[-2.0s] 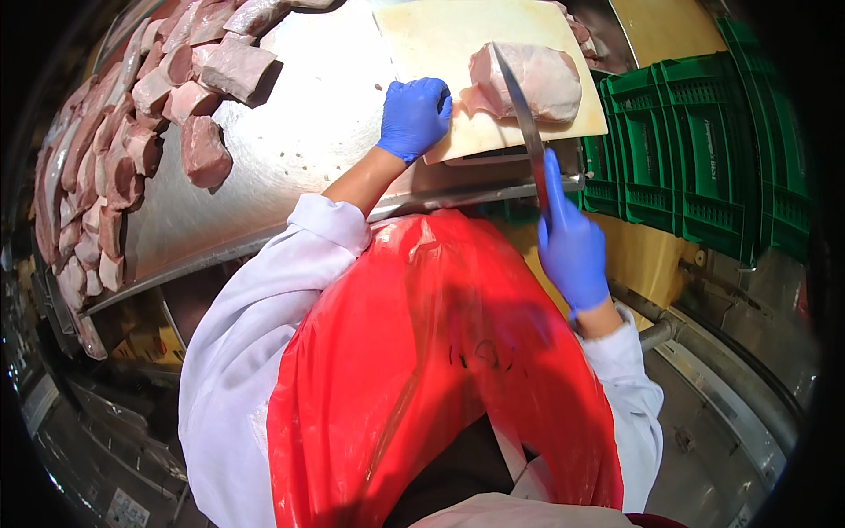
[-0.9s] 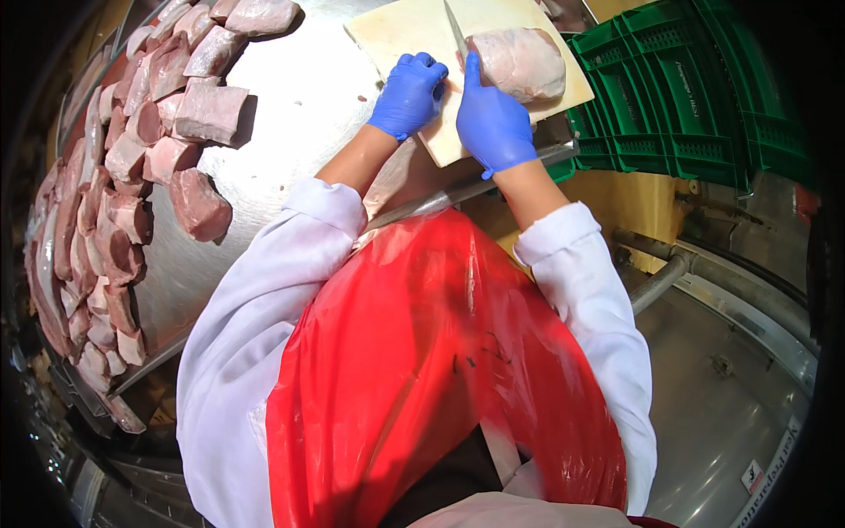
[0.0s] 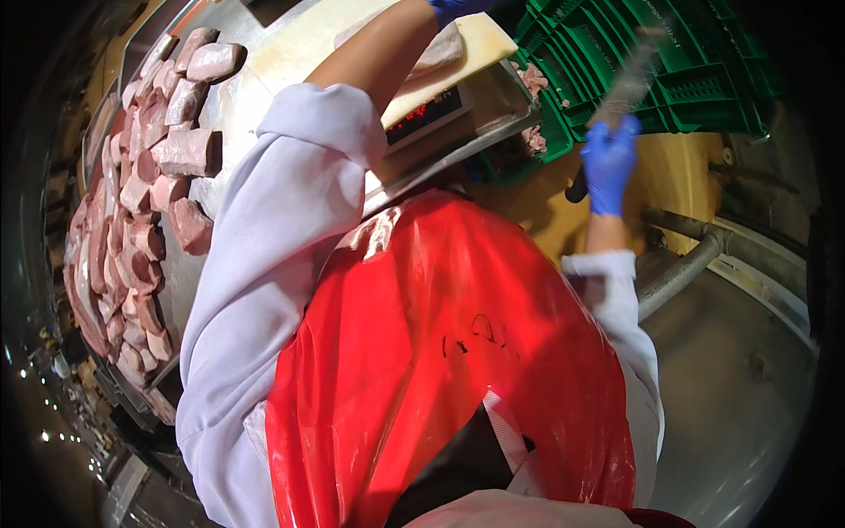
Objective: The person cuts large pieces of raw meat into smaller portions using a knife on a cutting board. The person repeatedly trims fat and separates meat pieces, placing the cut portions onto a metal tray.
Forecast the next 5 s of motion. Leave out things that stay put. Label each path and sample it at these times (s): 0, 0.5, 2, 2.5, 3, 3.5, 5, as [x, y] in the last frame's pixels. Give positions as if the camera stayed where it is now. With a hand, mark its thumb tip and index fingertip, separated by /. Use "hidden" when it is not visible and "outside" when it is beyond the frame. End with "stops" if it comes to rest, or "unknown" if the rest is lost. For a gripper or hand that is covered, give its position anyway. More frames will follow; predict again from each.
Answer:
large kitchen knife: [621, 99] [446, 51] [462, 64] [389, 74] [408, 44] [408, 113] [426, 77]
large pork loin piece with fat cap: [429, 50] [384, 54] [396, 37] stops
thin pink meat slice: hidden hidden hidden hidden hidden [364, 86] [382, 91]
left hand: outside [345, 41]/[345, 40] [366, 81]/[350, 67] [361, 91]/[352, 82] [361, 102]/[355, 83] [306, 77]/[292, 65] [364, 52]/[355, 53]
right hand: [595, 130]/[612, 120] [440, 54]/[441, 38] [524, 114]/[491, 69] [457, 103]/[407, 70] [462, 99]/[434, 46] [449, 165]/[425, 111] [423, 111]/[444, 47]

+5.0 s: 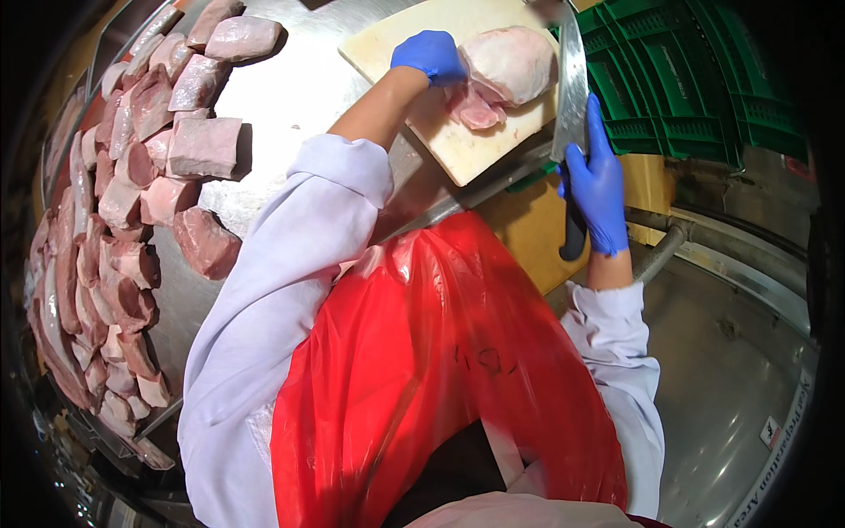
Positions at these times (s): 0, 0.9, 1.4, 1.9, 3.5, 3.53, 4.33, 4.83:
large kitchen knife: [570, 119] [489, 110] [517, 110] [561, 139] [533, 99] [540, 102] [499, 74] [575, 98]
thin pink meat slice: [475, 107] [454, 97] [456, 94] [451, 77] hidden hidden hidden hidden
left hand: [457, 64]/[436, 61] [439, 57]/[427, 61] [409, 71]/[405, 71] [417, 64]/[413, 54] [263, 334]/[243, 336] [268, 318]/[246, 322] [481, 113]/[479, 113] [505, 117]/[499, 96]
right hand: [570, 148]/[585, 98] [504, 121]/[491, 77] [576, 147]/[536, 108] [601, 170]/[588, 141] [578, 115]/[556, 101] [586, 118]/[563, 105] [532, 102]/[522, 73] [611, 122]/[600, 98]

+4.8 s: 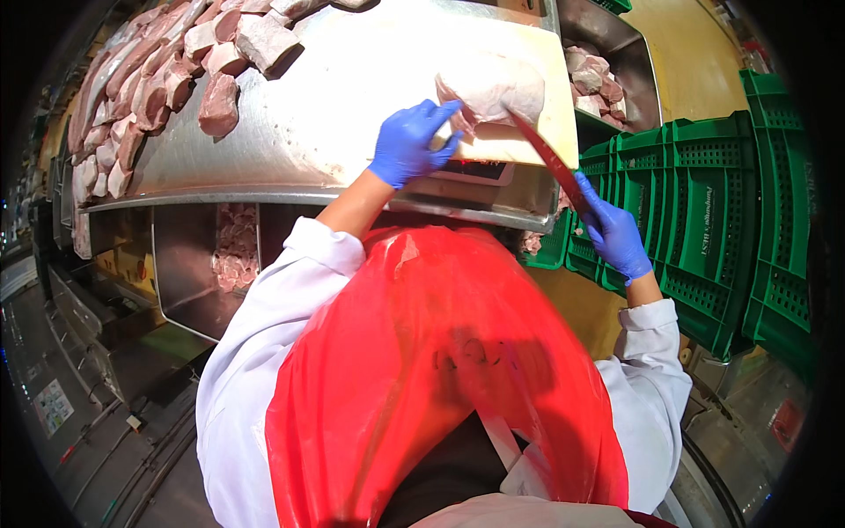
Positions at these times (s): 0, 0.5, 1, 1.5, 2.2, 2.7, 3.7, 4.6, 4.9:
large kitchen knife: [554, 164] [459, 76] [509, 197] [466, 64] [492, 71] [446, 100] [449, 87] [455, 72] [451, 95]
ragged meat and fat trimming: [457, 121] [445, 120] [429, 99] [429, 99] [437, 91] [433, 84] [408, 79] [426, 100] [424, 105]
left hand: [456, 133]/[456, 108] [430, 134]/[431, 117] [456, 90]/[437, 74] [416, 81]/[413, 79] [456, 84]/[449, 82] [455, 75]/[447, 76] [446, 144]/[447, 134] [420, 104]/[422, 94] [422, 105]/[425, 94]
right hand: [589, 216]/[579, 173] [472, 132]/[475, 81] [515, 261]/[528, 210] [453, 118]/[481, 74] [480, 90]/[517, 58] [436, 149]/[458, 104] [472, 149]/[467, 94] [455, 110]/[473, 65] [458, 148]/[467, 100]

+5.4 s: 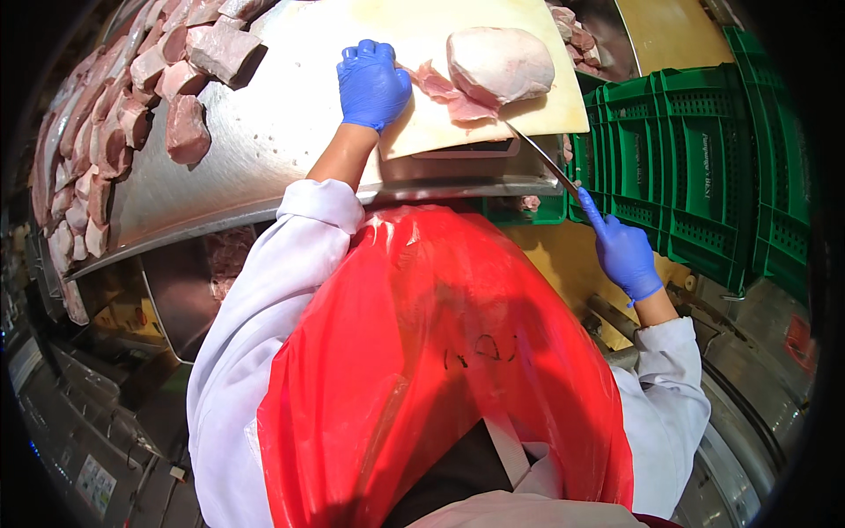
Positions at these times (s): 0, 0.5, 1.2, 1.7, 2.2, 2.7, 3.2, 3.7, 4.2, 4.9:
large kitchen knife: [560, 174] [591, 159] [586, 88] [544, 72] [501, 108] [503, 55] [502, 114] [480, 107] [470, 64] [503, 138]
tiny meat sliver: hidden hidden hidden hidden hidden [441, 103] [442, 99] [442, 104] [422, 101] [390, 97]
left hand: [402, 70]/[390, 58] [296, 89]/[291, 88] [304, 119]/[274, 111] [431, 96]/[423, 97] [409, 113]/[396, 114] [438, 108]/[416, 99] [432, 102]/[426, 102] [412, 114]/[399, 114] [439, 98]/[432, 95] [366, 97]/[362, 96]
right hand: [606, 234]/[584, 190] [592, 205]/[611, 164] [579, 99]/[587, 76] [536, 77]/[540, 53] [561, 144]/[521, 109] [520, 83]/[505, 29] [559, 160]/[524, 119] [538, 144]/[499, 108] [518, 113]/[488, 66] [558, 187]/[527, 146]

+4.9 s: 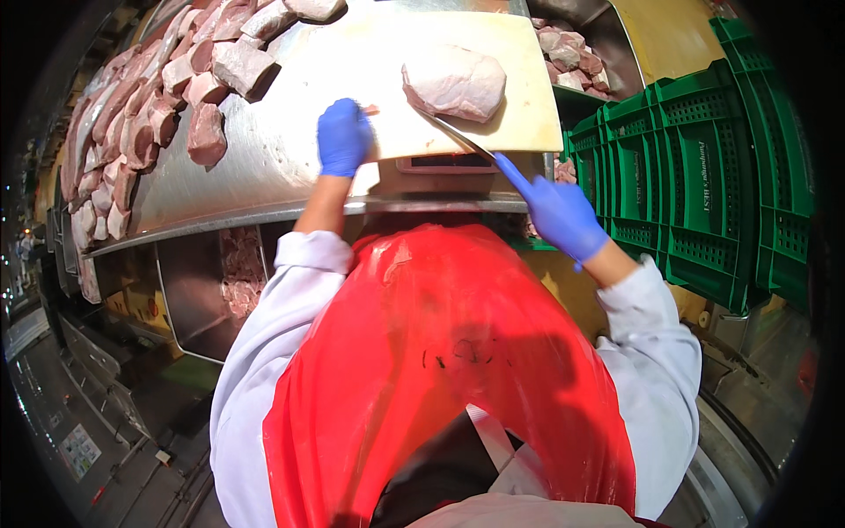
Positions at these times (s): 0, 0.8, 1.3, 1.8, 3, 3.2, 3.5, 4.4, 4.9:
large kitchen knife: [481, 150] [527, 73] [505, 75] [540, 81] [518, 186] [528, 151] [434, 80] [464, 79] [463, 207]
large pork loin piece with fat cap: [454, 83] [457, 80] [478, 90] [482, 87] stops
tiny meat sliver: [370, 110] [212, 205] [212, 205] [212, 205] [212, 205] [212, 205] [212, 205] hidden hidden
small pink meat trimming: hidden hidden hidden hidden hidden hidden [433, 135] [415, 104] [426, 94]
left hand: [361, 111]/[357, 111] [429, 44]/[432, 52] [362, 84]/[366, 78] [383, 34]/[427, 34] [424, 86]/[414, 86] [432, 111]/[425, 112] [428, 113]/[424, 114] [401, 84]/[397, 72] [451, 84]/[443, 75]
right hand: [538, 201]/[503, 158] [512, 78]/[515, 69] [510, 102]/[517, 74] [530, 96]/[534, 82] [552, 243]/[538, 192] [545, 215]/[548, 163] [462, 143]/[449, 91] [459, 130]/[472, 81] [453, 261]/[476, 210]

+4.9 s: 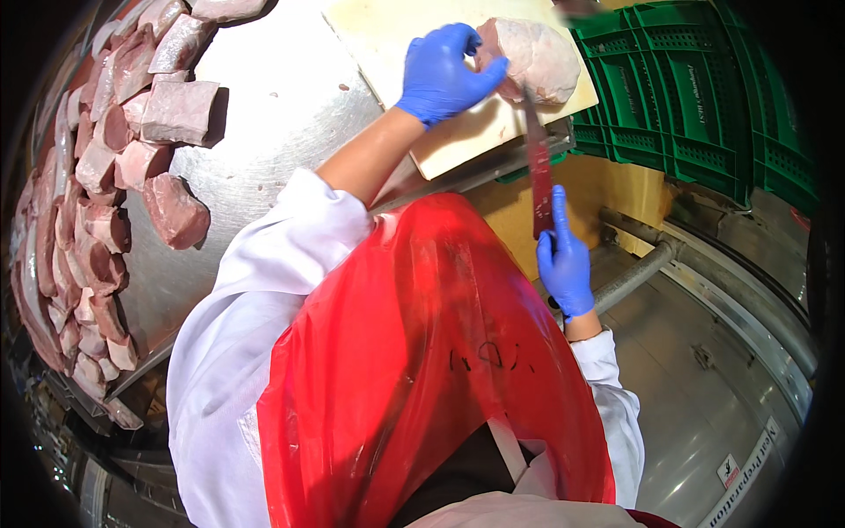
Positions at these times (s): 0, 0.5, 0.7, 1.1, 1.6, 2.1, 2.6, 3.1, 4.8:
large kitchen knife: [540, 185] [492, 68] [517, 145] [528, 46] [497, 166] [524, 31] [501, 130] [520, 41] [588, 194]
small pink meat trimming: [465, 75] [473, 61] [469, 81] [454, 89] [454, 89] [454, 89] [454, 89] [454, 89] hidden
left hand: [497, 62]/[476, 50] [470, 65]/[460, 60] [457, 62]/[449, 54] [453, 51]/[441, 28] [482, 17]/[464, 8] [481, 30]/[471, 33] [460, 26]/[452, 28] [485, 28]/[482, 27] [476, 81]/[468, 70]
right hand: [547, 236]/[559, 187] [507, 137]/[507, 78] [529, 203]/[537, 146] [524, 52]/[551, 12] [503, 226]/[522, 169] [529, 23]/[541, 5] [510, 185]/[525, 123] [512, 21]/[535, 20] [588, 237]/[606, 198]

